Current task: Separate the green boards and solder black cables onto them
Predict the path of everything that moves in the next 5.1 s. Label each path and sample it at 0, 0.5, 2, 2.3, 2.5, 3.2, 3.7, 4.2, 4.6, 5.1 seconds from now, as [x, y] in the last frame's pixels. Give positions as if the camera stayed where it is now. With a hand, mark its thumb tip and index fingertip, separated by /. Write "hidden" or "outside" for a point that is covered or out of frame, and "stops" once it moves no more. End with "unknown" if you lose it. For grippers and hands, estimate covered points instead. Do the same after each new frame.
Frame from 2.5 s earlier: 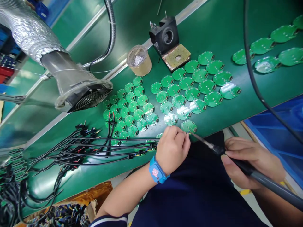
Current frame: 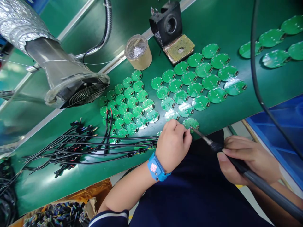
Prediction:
soldering iron: [244, 168] [246, 162] hidden [209, 138] [205, 143] [183, 150] [182, 153] [182, 152] [183, 153] [156, 157]
round green board with long black cable: [191, 124] [191, 124] [185, 140] [185, 142] [175, 146] [166, 141] [165, 144] [162, 146] stops
round green board with long black cable: hidden hidden [176, 140] [175, 142] [161, 150] [150, 150] [155, 148] stops
round green board with long black cable: hidden hidden [167, 141] [166, 142] [155, 149] [143, 152] [147, 150] stops
round green board with long black cable: hidden hidden [155, 144] [154, 145] [144, 152] [133, 156] stops
round green board with long black cable: hidden hidden [139, 152] [137, 152] [127, 160] [113, 171] [110, 166] [108, 170] stops
short black cable with red wire: [107, 131] [107, 131] [107, 131] [107, 131] [107, 131] [107, 131] [107, 131] [87, 141] [97, 174] [97, 174]
left hand: [189, 131]/[187, 135] [188, 130]/[187, 134] [114, 159]/[119, 146] [117, 153]/[115, 150] [106, 175]/[111, 171] [125, 169]/[125, 160] [146, 182]/[142, 160] [88, 126]/[92, 124] [120, 161]/[124, 160] [121, 161]/[124, 161]
right hand: [217, 154]/[221, 157] [221, 150]/[227, 148] unknown

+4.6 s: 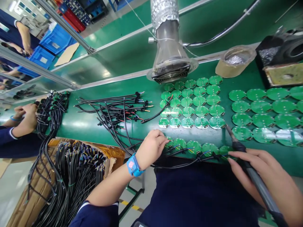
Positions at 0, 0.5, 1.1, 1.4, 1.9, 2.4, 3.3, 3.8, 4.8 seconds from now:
soldering iron: [251, 172] [223, 158] [218, 156] [222, 151] [221, 152] [222, 152] [245, 155] [241, 158] [238, 156]
short black cable with red wire: [141, 140] [141, 140] [141, 139] [142, 139] [142, 139] [142, 139] [144, 136] stops
short black cable with red wire: [157, 113] [157, 113] [157, 113] [157, 113] [157, 113] [157, 113] [163, 106] [151, 140] [153, 131]
left hand: [168, 141]/[169, 143] [170, 142]/[168, 143] [170, 140]/[168, 143] [171, 141]/[168, 143] [170, 144]/[170, 145] [170, 142]/[167, 146] [173, 97]/[170, 98] [181, 144]/[181, 145] [183, 142]/[183, 144]
right hand: [232, 164]/[232, 152] [200, 151]/[201, 148] [196, 150]/[196, 146] [202, 147]/[204, 144] [199, 149]/[199, 146] [203, 150]/[202, 146] [223, 147]/[231, 143] [218, 152]/[219, 148] [214, 151]/[216, 149]

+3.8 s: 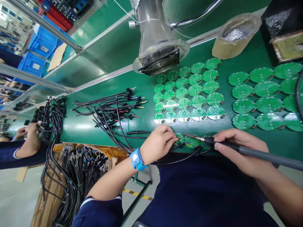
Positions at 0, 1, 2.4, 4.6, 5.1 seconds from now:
short black cable with red wire: [148, 137] [150, 128] [150, 123] [147, 132] [147, 132]
left hand: [177, 140]/[178, 141] [179, 138]/[179, 139] [181, 139]/[179, 140] [111, 131]/[112, 119] [110, 124]/[111, 121]

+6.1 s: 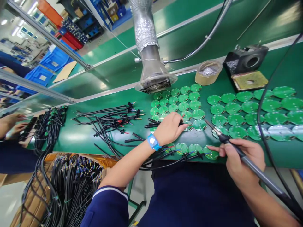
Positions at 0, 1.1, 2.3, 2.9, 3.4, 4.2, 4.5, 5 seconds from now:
soldering iron: [245, 160] [237, 153] [235, 153] [237, 151] [236, 152] [246, 162] [250, 161] [258, 164]
short black cable with red wire: [168, 126] [159, 142] [158, 143] [158, 142] [159, 142] [160, 142] [160, 142] hidden
short black cable with red wire: [169, 124] [160, 140] [161, 141] [161, 142] [162, 142] [164, 139] [164, 139] [170, 141]
left hand: [190, 126]/[184, 122] [184, 147]/[183, 147] [183, 147]/[183, 148] [184, 149]/[184, 149] [184, 150]/[183, 149] [183, 145]/[182, 142] [178, 135]/[178, 134] [198, 149]/[197, 149]
right hand: [225, 145]/[231, 142] [215, 149]/[218, 151] [214, 148]/[217, 149] [218, 148]/[221, 149] [215, 149]/[217, 149] [228, 160]/[235, 154] [234, 159]/[243, 154] [238, 161]/[246, 159]

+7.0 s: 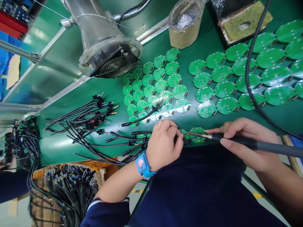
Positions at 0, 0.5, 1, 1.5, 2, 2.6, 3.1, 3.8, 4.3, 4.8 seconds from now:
soldering iron: [246, 143] [245, 143] [246, 141] [248, 141] [248, 142] [249, 144] [250, 141] [252, 138] [255, 137] [267, 144]
short black cable with red wire: [144, 117] [144, 117] [144, 117] [144, 117] [144, 117] [144, 117] [144, 117] [144, 117] [145, 117] [175, 131]
left hand: [180, 136]/[181, 137] [180, 136]/[181, 137] [180, 135]/[180, 137] [180, 136]/[180, 137] [180, 136]/[181, 137] [182, 136]/[181, 137] [184, 137]/[182, 137] [183, 137]/[182, 137] [168, 114]/[164, 108] [192, 133]/[196, 128]
right hand: [221, 143]/[227, 137] [221, 143]/[227, 138] [224, 141]/[230, 137] [227, 141]/[233, 137] [225, 143]/[232, 139] [222, 144]/[229, 140] [224, 141]/[232, 138] [225, 135]/[235, 128] [225, 135]/[237, 126] [227, 133]/[239, 126]

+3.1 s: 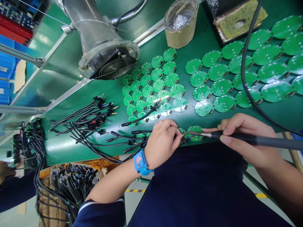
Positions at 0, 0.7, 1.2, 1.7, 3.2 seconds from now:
soldering iron: [245, 139] [247, 135] [250, 134] [261, 141] hidden
short black cable with red wire: [143, 117] [143, 117] [143, 116] [173, 130] [157, 133]
left hand: [182, 135]/[180, 136] [181, 135]/[180, 136] [165, 113]/[162, 107] [189, 131]/[192, 127] [201, 134]/[195, 134]
right hand: [220, 139]/[228, 136] [221, 133]/[230, 126] [221, 133]/[232, 124] [222, 131]/[234, 124] unknown

